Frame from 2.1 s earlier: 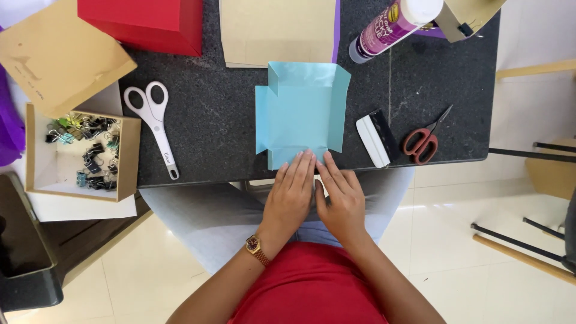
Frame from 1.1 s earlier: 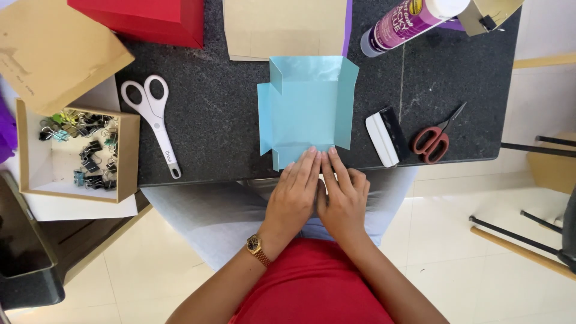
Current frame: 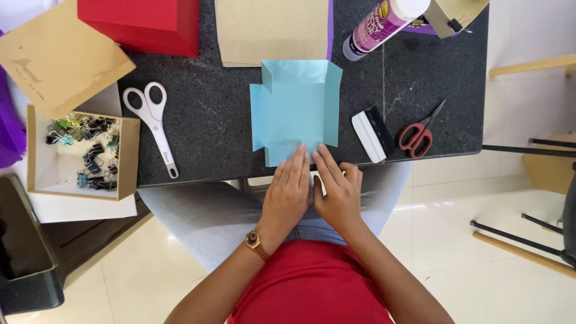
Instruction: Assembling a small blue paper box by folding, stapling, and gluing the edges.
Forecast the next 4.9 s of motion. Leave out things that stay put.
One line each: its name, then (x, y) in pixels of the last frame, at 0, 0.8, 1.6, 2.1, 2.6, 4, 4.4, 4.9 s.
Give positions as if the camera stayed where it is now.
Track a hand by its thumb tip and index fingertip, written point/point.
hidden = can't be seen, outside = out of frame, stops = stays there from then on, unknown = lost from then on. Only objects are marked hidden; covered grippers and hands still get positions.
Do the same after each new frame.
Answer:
light blue paper box: (296, 112) (288, 111) (289, 109) (293, 107) (291, 108) (271, 146) stops
black and white scraper: (372, 135) (370, 132) (338, 157) (337, 172) (337, 171) (398, 121) stops
purple tacky glue bottle: (384, 23) (384, 23) (384, 23) (384, 23) (384, 23) (384, 23) (384, 23) (402, 98)
clear glue bottle cap: (351, 50) (351, 50) (351, 50) (351, 50) (351, 50) (351, 50) (351, 50) (336, 105)
left hand: (303, 176)/(308, 154) (301, 173)/(314, 152) (301, 171)/(313, 150) (300, 172)/(313, 151) (298, 177)/(311, 153) (244, 192)/(249, 171) (231, 201)/(225, 181) (329, 185)/(308, 132)
right hand: (319, 176)/(314, 153) (365, 134)/(379, 116) (333, 157)/(319, 154) (339, 174)/(324, 170) (333, 173)/(318, 170) (321, 173)/(316, 173) (356, 143)/(368, 122) (382, 118)/(415, 85)

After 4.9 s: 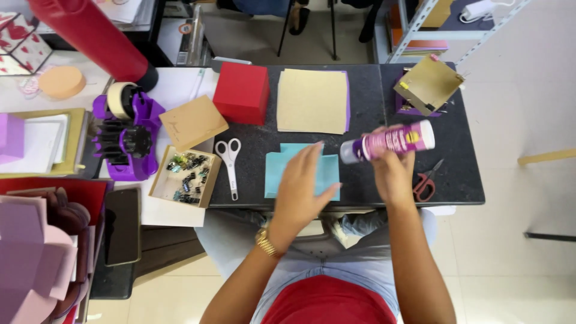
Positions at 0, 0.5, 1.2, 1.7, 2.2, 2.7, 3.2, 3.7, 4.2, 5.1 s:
light blue paper box: (301, 171) (301, 171) (301, 171) (301, 171) (318, 173) (383, 244) (369, 240) stops
purple tacky glue bottle: (391, 142) (481, 218) (551, 236) (543, 232) (497, 222) (502, 277) (484, 278) (487, 274) (493, 271) (495, 280)
clear glue bottle cap: (349, 152) (409, 211) (408, 181) (352, 158) stops
left hand: (337, 181)/(323, 143) (441, 233)/(441, 190) (418, 192)/(424, 161) (348, 173)/(340, 128) (339, 196)/(341, 192) (390, 260)/(378, 202) (388, 261)/(371, 204) (386, 261)/(371, 203) (388, 263)/(371, 204) (383, 257)/(367, 200)
right hand: (373, 147)/(391, 129) (465, 204)/(503, 195) outside outside/(561, 209) outside/(509, 206) (532, 294)/(501, 272) (496, 303)/(470, 276) (481, 309)/(482, 274) (497, 310)/(493, 273) (497, 319)/(492, 279)

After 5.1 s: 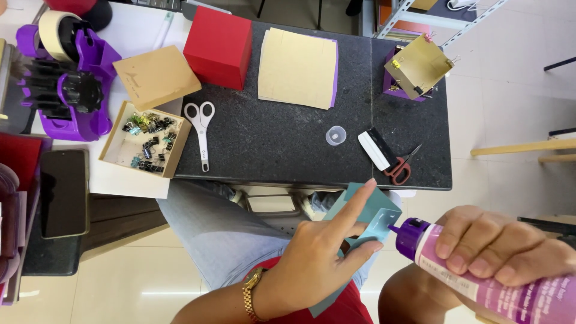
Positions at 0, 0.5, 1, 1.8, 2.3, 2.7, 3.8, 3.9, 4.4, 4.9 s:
light blue paper box: (364, 225) (365, 221) (360, 219) (358, 219) (359, 217) (361, 218) (286, 195) (287, 193) (288, 213) (299, 198)
purple tacky glue bottle: (493, 274) (478, 273) (484, 261) (463, 268) (469, 273) (482, 264) (351, 123) (346, 124) (344, 118) (344, 118)
left hand: (378, 245)/(369, 183) (380, 244)/(370, 182) (377, 245)/(367, 184) (376, 245)/(365, 182) (374, 242)/(364, 181) (373, 243)/(363, 180) (301, 211)/(278, 159) (301, 211)/(278, 160) (298, 217)/(278, 158) (293, 212)/(285, 182)
right hand: (518, 323)/(504, 277) (530, 293)/(489, 283) (518, 301)/(506, 273) (518, 291)/(483, 282) (520, 294)/(482, 285) (525, 316)/(500, 273) (364, 111)/(354, 113) (347, 114)/(347, 113) (364, 165)/(362, 142) (343, 191)/(330, 189)

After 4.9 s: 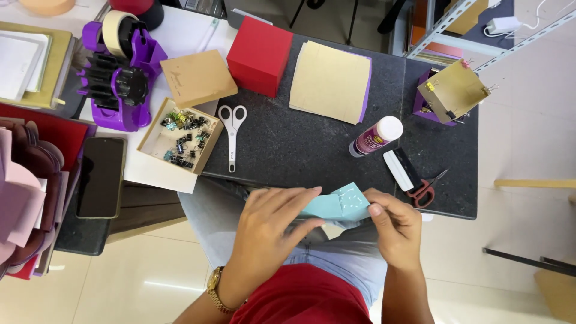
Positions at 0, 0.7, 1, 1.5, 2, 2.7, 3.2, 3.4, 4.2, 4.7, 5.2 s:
light blue paper box: (331, 207) (327, 224) (329, 225) (331, 236) (339, 249) (333, 246) (326, 185) (320, 190) (322, 191) (331, 184) (327, 183)
left hand: (322, 220)/(319, 190) (324, 233)/(341, 214) (321, 235)/(344, 226) (321, 236)/(350, 225) (336, 257)/(352, 210) (336, 253)/(345, 214) (343, 246)/(314, 183) (341, 248)/(343, 205) (345, 242)/(332, 209) (342, 225)/(328, 205) (337, 230)/(329, 212)
right hand: (371, 206)/(358, 202) (361, 224)/(351, 231) (360, 227)/(351, 238) (360, 234)/(349, 242) (348, 232)/(338, 239) (340, 240)/(335, 250) (357, 229)/(346, 223) (345, 234)/(333, 240) (343, 222)/(360, 250) (339, 223)/(330, 242) (337, 227)/(328, 226)

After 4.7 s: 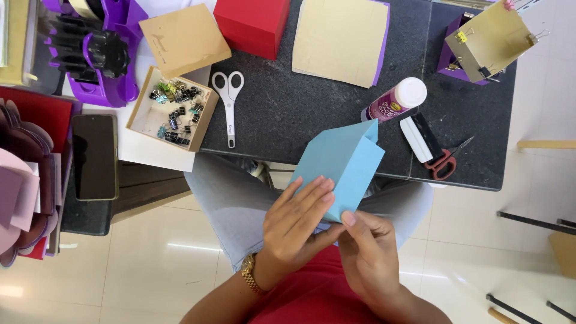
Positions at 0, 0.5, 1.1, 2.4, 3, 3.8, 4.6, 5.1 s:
light blue paper box: (336, 169) (331, 167) (336, 165) (327, 180) (313, 185) (13, 228) (45, 207) (106, 182)
left hand: (348, 215)/(332, 196) (342, 222)/(333, 202) (342, 221)/(336, 210) (335, 221)/(335, 221) (324, 225)/(321, 221) outside (22, 249)/(14, 251) (72, 221)/(68, 212)
right hand: (345, 213)/(334, 234) (342, 216)/(332, 215) (338, 213)/(334, 221) (335, 206)/(321, 198) (350, 206)/(322, 177) (185, 98)/(183, 101) (158, 107)/(161, 107) (148, 184)/(120, 180)

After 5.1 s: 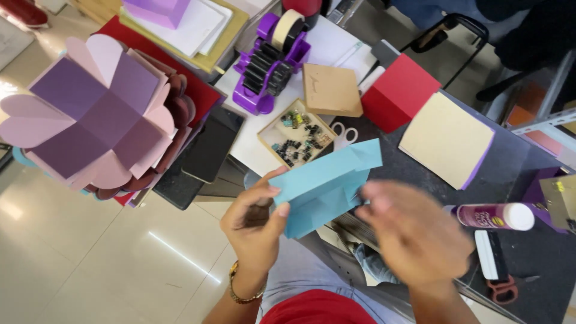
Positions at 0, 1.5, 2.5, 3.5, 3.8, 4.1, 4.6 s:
light blue paper box: (324, 186) (420, 222) (401, 254) (441, 241) (442, 270) (453, 273) (452, 299)
black binder clip: (362, 195) (400, 249) (428, 265) (400, 260) (390, 219) (403, 216) outside
left hand: (284, 204)/(278, 195) (394, 259)/(392, 252) (427, 265)/(401, 210) (400, 272)/(378, 216) (392, 236)/(384, 194) (399, 225)/(406, 204) (416, 267)/(437, 232)
right hand: (363, 205)/(376, 197) (407, 257)/(417, 260) (414, 255)/(410, 234) (479, 251)/(505, 223) (486, 267)/(516, 234) (504, 270)/(530, 233) (498, 268)/(517, 269)

